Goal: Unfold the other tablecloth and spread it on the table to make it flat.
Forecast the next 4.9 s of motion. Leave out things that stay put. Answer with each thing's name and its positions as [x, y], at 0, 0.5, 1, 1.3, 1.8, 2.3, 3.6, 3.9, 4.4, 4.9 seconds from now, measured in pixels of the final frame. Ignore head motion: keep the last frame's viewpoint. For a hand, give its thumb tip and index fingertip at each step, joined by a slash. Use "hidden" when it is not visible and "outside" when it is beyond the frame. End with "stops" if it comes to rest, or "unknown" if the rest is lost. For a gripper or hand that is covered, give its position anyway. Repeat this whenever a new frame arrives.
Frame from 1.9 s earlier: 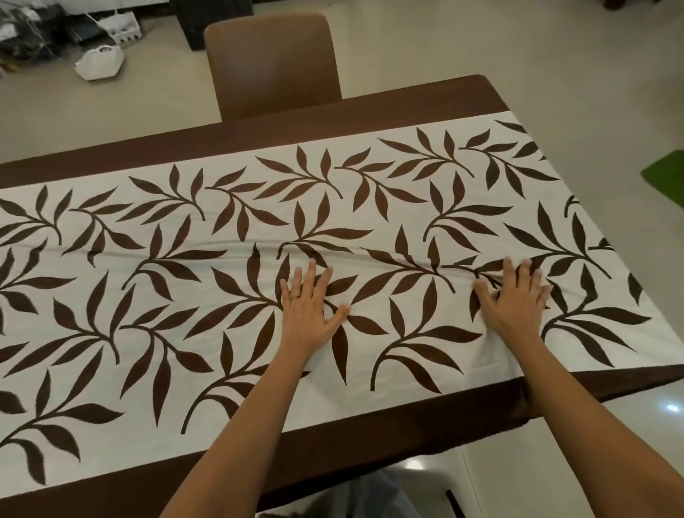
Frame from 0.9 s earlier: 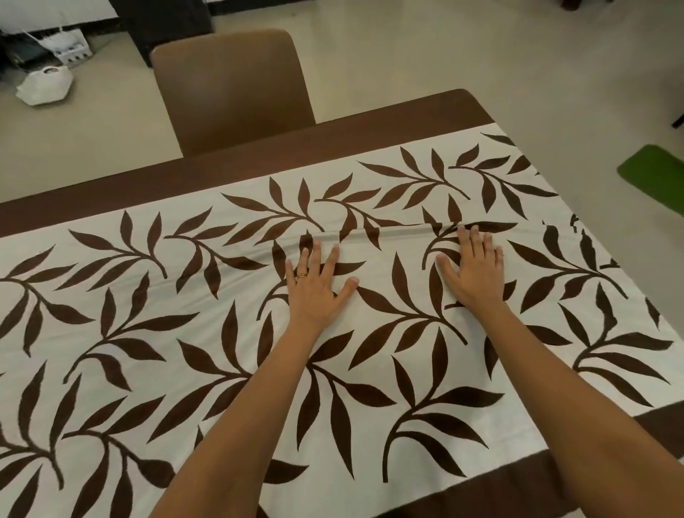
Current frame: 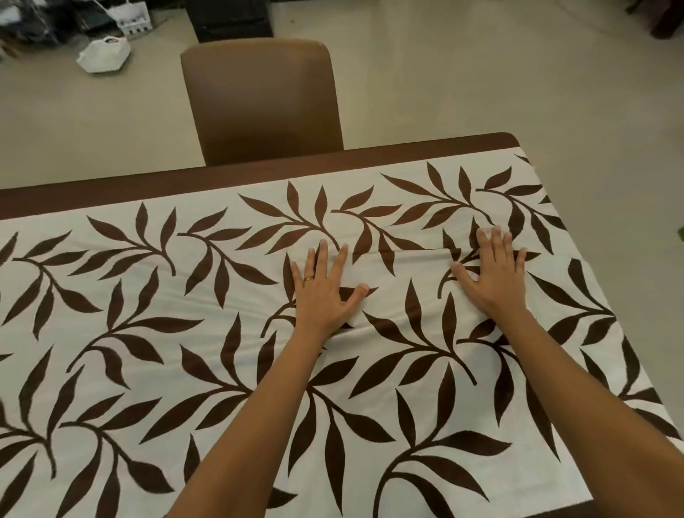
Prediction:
brown and white leaf-patterned tablecloth: [267, 331] [253, 357] [229, 406] [216, 414] [208, 433] [161, 474] outside outside outside outside
left hand: [363, 282]/[341, 246] [272, 378]/[251, 335] [220, 502]/[197, 440] outside/[177, 453] outside/[162, 508] outside outside outside outside outside
right hand: [456, 262]/[481, 231] [434, 382]/[464, 338] [394, 509]/[434, 451] outside/[417, 480] outside/[410, 503] outside outside outside outside outside

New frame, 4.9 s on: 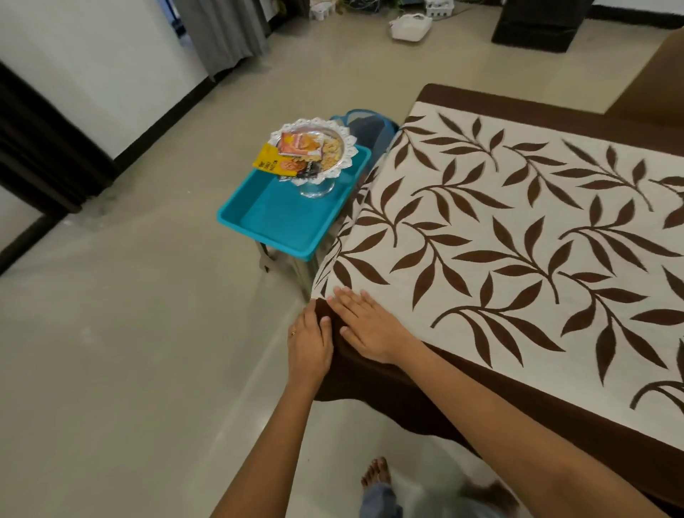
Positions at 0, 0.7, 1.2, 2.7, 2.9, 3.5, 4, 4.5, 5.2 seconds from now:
brown and white leaf-patterned tablecloth: [545, 256] [519, 221] [498, 188] [473, 190] [470, 201] [479, 249] [607, 301] outside outside
left hand: [324, 315]/[314, 302] [352, 275]/[329, 264] [382, 193]/[364, 183] [382, 199]/[366, 196] [366, 227]/[352, 228] [318, 312]/[313, 309] [375, 337]/[367, 307] [498, 371]/[496, 336] [671, 441]/[657, 397]
right hand: [341, 323]/[331, 293] [372, 224]/[361, 206] [387, 174]/[378, 158] [378, 164]/[372, 170] [378, 165]/[374, 170] [340, 294]/[333, 269] [418, 360]/[430, 331] [547, 401]/[565, 369] outside

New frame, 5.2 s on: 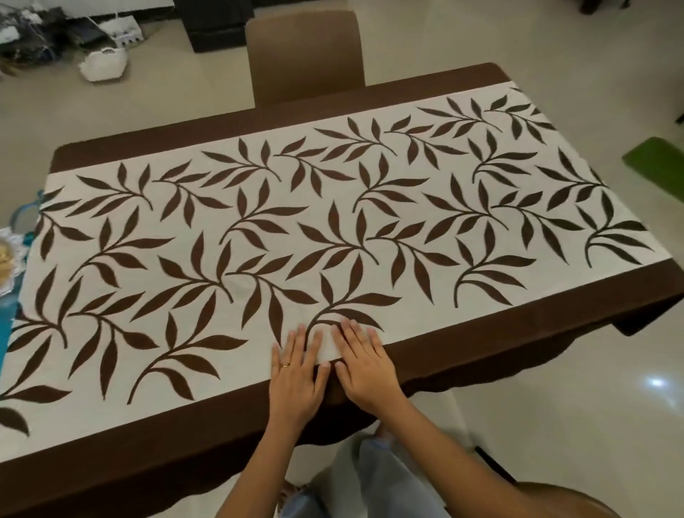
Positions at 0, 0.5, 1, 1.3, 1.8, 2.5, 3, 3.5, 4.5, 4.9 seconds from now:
brown and white leaf-patterned tablecloth: [337, 235] [345, 232] [352, 226] [365, 228] [402, 219] [426, 209] [476, 201] [453, 200] [486, 166] [479, 164]
left hand: [323, 359]/[314, 330] [367, 338]/[354, 312] [387, 338]/[371, 310] [472, 312]/[460, 288] [491, 307]/[471, 289] [531, 290]/[506, 271] [621, 261]/[584, 247] [624, 257]/[589, 249] [615, 236]/[588, 244] [602, 228]/[584, 230]
right hand: [340, 358]/[341, 326] [396, 330]/[399, 302] [493, 304]/[498, 277] [475, 316]/[471, 289] [589, 279]/[590, 255] [641, 265]/[636, 242] [652, 265]/[638, 239] [626, 260]/[602, 241] [594, 198]/[560, 188] [591, 211]/[563, 212]

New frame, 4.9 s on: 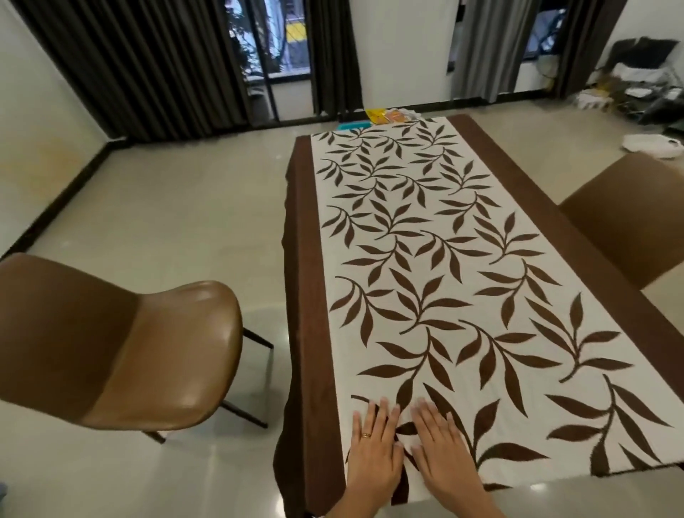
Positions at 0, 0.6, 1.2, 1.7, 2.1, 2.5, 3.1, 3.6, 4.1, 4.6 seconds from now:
brown and white leaf-patterned tablecloth: [422, 246] [450, 243] [456, 254] [478, 267] [505, 262] [517, 253] [531, 243] [542, 252] [564, 233] [563, 211]
left hand: [395, 438]/[389, 400] [468, 429]/[451, 402] [492, 428]/[477, 396] [562, 424]/[530, 394] [556, 420]/[525, 391] [637, 400]/[595, 378] [651, 384]/[609, 371] [668, 375]/[631, 366] [679, 379]/[645, 379] [669, 335]/[638, 343]
right hand: [420, 436]/[421, 402] [490, 426]/[484, 391] [535, 426]/[528, 392] [565, 433]/[554, 397] outside/[680, 379] [651, 406]/[629, 370] [676, 368]/[643, 338] [668, 363]/[630, 337] [677, 362]/[635, 339] [662, 331]/[619, 328]

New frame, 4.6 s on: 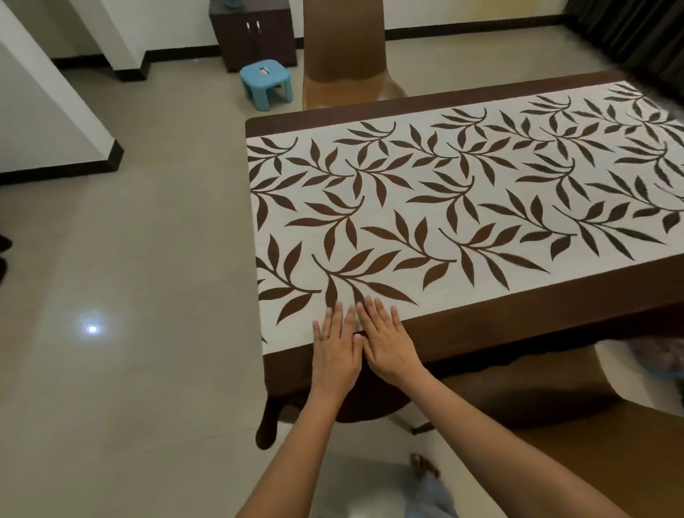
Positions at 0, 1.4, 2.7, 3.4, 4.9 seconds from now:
brown and white leaf-patterned tablecloth: [481, 203] [521, 201] [567, 196] [617, 189] [644, 153]
left hand: [358, 334]/[349, 307] [502, 320]/[474, 293] [643, 298]/[604, 275] outside outside/[656, 171]
right hand: [363, 333]/[366, 302] [528, 307]/[519, 276] outside/[671, 251] outside outside

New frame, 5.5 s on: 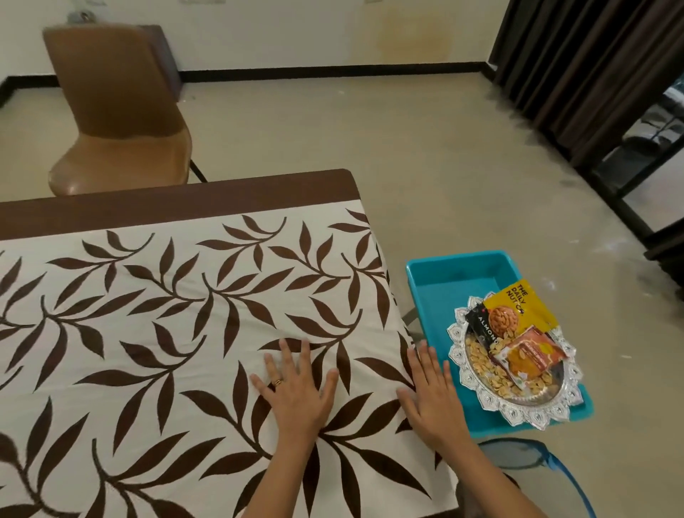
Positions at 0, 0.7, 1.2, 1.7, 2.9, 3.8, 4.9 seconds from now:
brown and white leaf-patterned tablecloth: [182, 352] [203, 352] [113, 379] [80, 385] [54, 382] [104, 331] [7, 406]
left hand: [331, 367]/[300, 339] [311, 334]/[276, 315] [230, 379]/[195, 367] [133, 453]/[99, 436] [140, 364]/[113, 338] [162, 282]/[140, 262] outside
right hand: [400, 381]/[412, 345] [387, 319]/[390, 292] [338, 333]/[343, 300] [251, 411]/[255, 366] [257, 322]/[274, 293] [269, 262]/[286, 238] outside

